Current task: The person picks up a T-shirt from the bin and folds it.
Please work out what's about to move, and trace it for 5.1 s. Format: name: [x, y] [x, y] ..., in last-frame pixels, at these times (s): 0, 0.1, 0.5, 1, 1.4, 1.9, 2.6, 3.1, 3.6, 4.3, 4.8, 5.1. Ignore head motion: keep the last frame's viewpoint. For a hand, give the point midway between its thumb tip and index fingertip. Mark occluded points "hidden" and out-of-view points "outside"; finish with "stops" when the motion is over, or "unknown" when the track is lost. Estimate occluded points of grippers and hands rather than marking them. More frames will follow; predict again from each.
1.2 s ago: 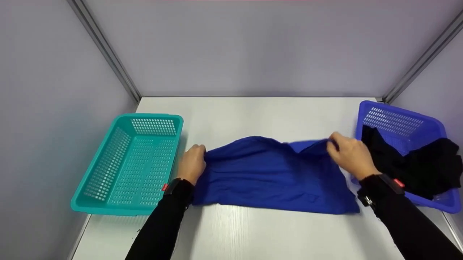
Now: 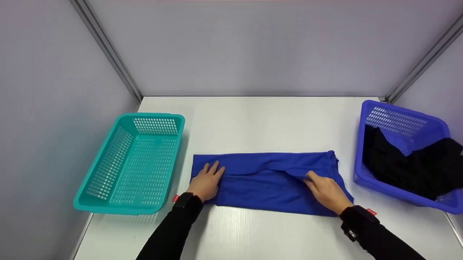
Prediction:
blue T-shirt: [269, 182] [268, 184] [268, 182] [270, 176] [260, 172] [271, 163] [267, 145] [266, 146] [268, 146] [269, 151] stops
left hand: [218, 176] [216, 175] [216, 177] [232, 195] [253, 207] [272, 210] [251, 180] [245, 183] [250, 184] [254, 162] [246, 153] [248, 186]
right hand: [306, 184] [308, 188] [304, 195] [293, 168] [268, 177] [284, 154] [275, 186] [289, 186] [300, 182] [295, 161] [291, 156] [287, 188]

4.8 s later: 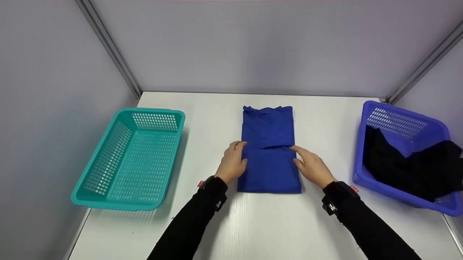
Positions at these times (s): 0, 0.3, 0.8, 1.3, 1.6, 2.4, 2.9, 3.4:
blue T-shirt: [269, 150] [268, 150] [268, 146] [270, 158] [272, 185] [270, 182] [269, 183] hidden
left hand: [246, 151] [247, 184] [240, 178] [239, 162] [240, 161] [238, 161] [237, 174] unknown
right hand: [291, 155] [287, 187] [297, 178] [304, 164] [299, 162] [296, 167] [296, 180] unknown

